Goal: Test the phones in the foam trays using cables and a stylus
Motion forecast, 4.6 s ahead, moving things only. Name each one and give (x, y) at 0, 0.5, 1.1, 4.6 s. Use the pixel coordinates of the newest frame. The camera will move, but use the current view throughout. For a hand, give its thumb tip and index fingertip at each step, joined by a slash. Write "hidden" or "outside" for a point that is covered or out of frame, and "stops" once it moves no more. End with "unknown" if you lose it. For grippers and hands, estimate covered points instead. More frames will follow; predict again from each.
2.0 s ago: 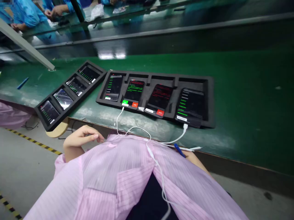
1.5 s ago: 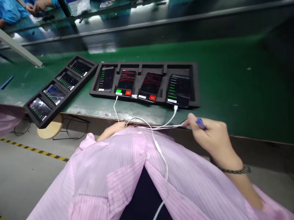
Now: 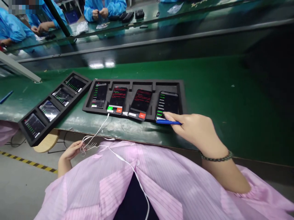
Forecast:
blue stylus pen: (169, 122) (177, 114) (143, 171) (214, 212)
bunch of white cables: (91, 142) (79, 150) (69, 147) (51, 159)
left hand: (84, 144)/(83, 147) (56, 157)/(63, 163) (61, 138)/(64, 145) outside/(16, 167)
right hand: (169, 117)/(167, 115) (170, 107)/(168, 105) (134, 160)/(127, 175) (176, 200)/(165, 174)

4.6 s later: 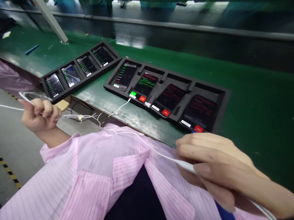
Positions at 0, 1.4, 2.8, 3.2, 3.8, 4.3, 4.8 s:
blue stylus pen: (224, 211) (89, 119) (96, 96) (98, 107) (110, 103) (115, 113) (130, 108)
bunch of white cables: (80, 117) (63, 108) (82, 122) (89, 114) (91, 113) (87, 117) (89, 110)
left hand: (21, 92)/(42, 114) outside (60, 111)/(64, 114) (98, 107)/(97, 110) (79, 104)/(80, 108) (71, 102)/(72, 108) (74, 99)/(74, 105)
right hand: (192, 189)/(174, 166) (96, 120)/(89, 117) (84, 106)/(90, 105) (94, 110)/(98, 112) (101, 116)/(111, 116) (101, 127)/(106, 129) (103, 132)/(108, 134)

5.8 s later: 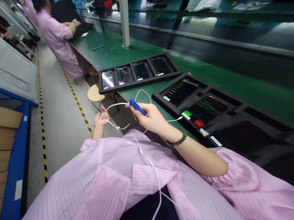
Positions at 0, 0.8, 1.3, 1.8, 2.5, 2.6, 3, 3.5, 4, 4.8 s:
blue stylus pen: (137, 108) (168, 78) (232, 150) (233, 149) (260, 117) (224, 91) (166, 71) (169, 65) (177, 67) (168, 68)
bunch of white cables: (120, 119) (127, 110) (131, 103) (149, 104) (143, 107) (143, 106) (149, 107) (149, 108) (152, 108) (154, 111)
black smartphone: (161, 66) (161, 66) (161, 66) (161, 66) (161, 66) (161, 66) (159, 66) (161, 65) (164, 69) (164, 73)
right hand: (131, 110)/(123, 109) (161, 83)/(151, 80) (203, 128)/(199, 127) (202, 133)/(207, 132) (215, 100)/(214, 99) (197, 80)/(196, 82) (165, 66)/(168, 68) (169, 67)/(171, 64) (169, 63)/(176, 65) (162, 61)/(167, 65)

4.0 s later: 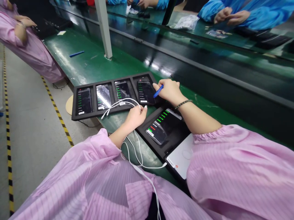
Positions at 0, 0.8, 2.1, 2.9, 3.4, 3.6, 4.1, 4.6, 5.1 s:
blue stylus pen: (158, 91) (150, 89) (151, 86) (150, 86) (154, 80) (151, 82) (145, 108) (122, 99) (120, 86)
bunch of white cables: (135, 134) (137, 136) (134, 137) (135, 137) (131, 137) (131, 137) (129, 135) (116, 143) (105, 153)
black smartphone: (146, 92) (147, 94) (147, 96) (146, 97) (147, 98) (148, 98) (137, 98) (131, 100) (131, 100)
left hand: (146, 107)/(144, 114) (146, 112)/(149, 115) (145, 111)/(146, 117) (146, 110)/(150, 115) (128, 112)/(128, 108) (127, 111)/(124, 107) (118, 111)/(117, 108) (69, 126)/(81, 116) outside
right hand: (151, 86)/(158, 90) (144, 82)/(149, 85) (145, 80)/(150, 85) (145, 80)/(149, 86) (147, 74)/(150, 81) (144, 75)/(148, 81) (141, 112)/(134, 101) (120, 96)/(124, 93) (118, 93)/(124, 84)

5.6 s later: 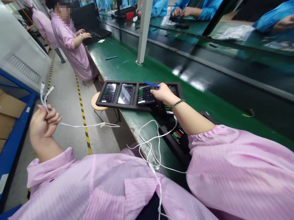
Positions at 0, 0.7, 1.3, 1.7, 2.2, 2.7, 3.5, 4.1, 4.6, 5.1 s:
blue stylus pen: (152, 84) (150, 100) (150, 93) (150, 93) (151, 93) (151, 93) (152, 92) (136, 90) (133, 85) hidden
bunch of white cables: (140, 139) (149, 143) (149, 145) (150, 145) (152, 145) (150, 143) (151, 144) (143, 136) (144, 136) (145, 138)
black smartphone: (146, 95) (146, 102) stops
left hand: (41, 100)/(55, 108) (139, 116)/(138, 123) (143, 117)/(145, 120) (145, 115)/(146, 120) (147, 114)/(150, 119) (143, 116)/(145, 120) (146, 112)/(150, 118) (109, 104)/(113, 110) (112, 107)/(118, 110) (123, 112)/(124, 118)
right hand: (150, 93)/(153, 91) (141, 102)/(152, 95) (141, 93)/(150, 91) (141, 94)/(149, 91) (144, 91)/(152, 90) (143, 92)/(151, 90) (145, 91)/(153, 90) (133, 93)/(137, 87) (128, 92)/(137, 84) unknown

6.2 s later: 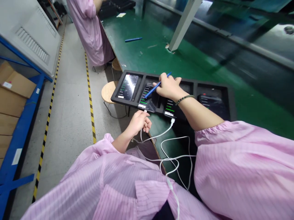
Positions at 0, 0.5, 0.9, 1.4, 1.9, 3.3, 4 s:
blue stylus pen: (156, 87) (190, 110) (187, 115) (238, 125) outside outside outside
bunch of white cables: (163, 150) (163, 150) (163, 150) (163, 150) (163, 150) (158, 140) (158, 139)
left hand: (145, 112)/(148, 114) (138, 102)/(136, 100) (142, 101)/(143, 97) (141, 101)/(142, 96) (156, 125)/(154, 123) (214, 196)/(195, 188) (216, 199)/(196, 190)
right hand: (150, 84)/(156, 82) (179, 104)/(187, 104) (181, 109)/(187, 110) (224, 115)/(242, 117) outside outside outside

